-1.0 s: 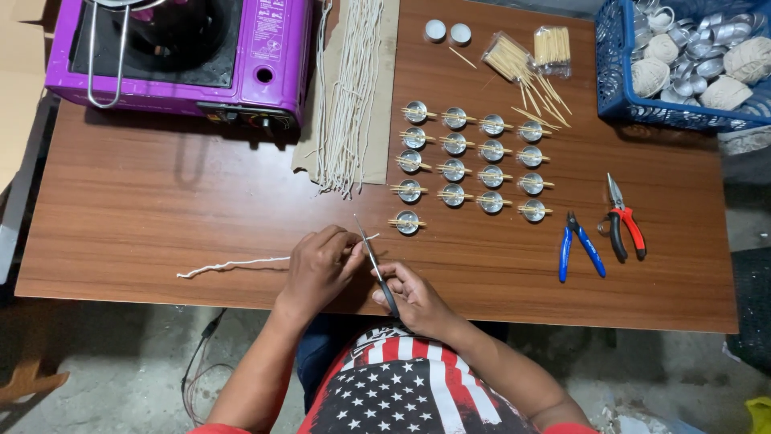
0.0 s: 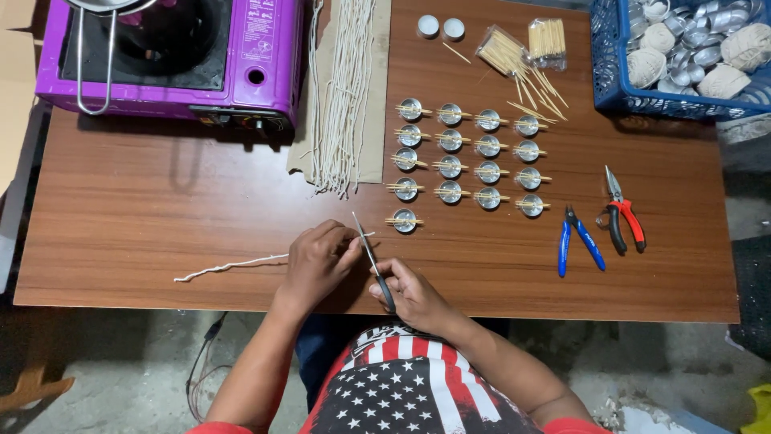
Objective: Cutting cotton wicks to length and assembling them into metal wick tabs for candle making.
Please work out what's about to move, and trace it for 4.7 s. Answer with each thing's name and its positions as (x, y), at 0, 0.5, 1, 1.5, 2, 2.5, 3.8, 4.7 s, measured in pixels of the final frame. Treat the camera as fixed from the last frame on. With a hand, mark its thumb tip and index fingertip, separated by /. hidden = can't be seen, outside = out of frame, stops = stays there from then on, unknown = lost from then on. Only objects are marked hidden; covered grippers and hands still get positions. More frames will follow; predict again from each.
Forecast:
black-handled scissors: (375, 265) (376, 264) (516, 225) (674, 198) (659, 201) stops
long white cotton wick: (257, 262) (256, 259) (203, 200) (208, 206) (217, 207) stops
short cut wick piece: (369, 234) (339, 222) (310, 210) hidden hidden hidden (363, 217) (361, 218)
left hand: (360, 240)/(355, 238) (362, 238)/(356, 238) (302, 208)/(303, 210) (320, 204)/(319, 206) (359, 213)/(357, 214) (363, 216)/(367, 214) (353, 206)/(358, 202) (351, 207)/(356, 201)
right hand: (372, 291)/(371, 276) (372, 289)/(372, 274) (503, 268)/(513, 232) (675, 226)/(687, 214) (659, 223)/(666, 213) (654, 225)/(656, 215) (523, 76)/(526, 75) (542, 80)/(538, 76)

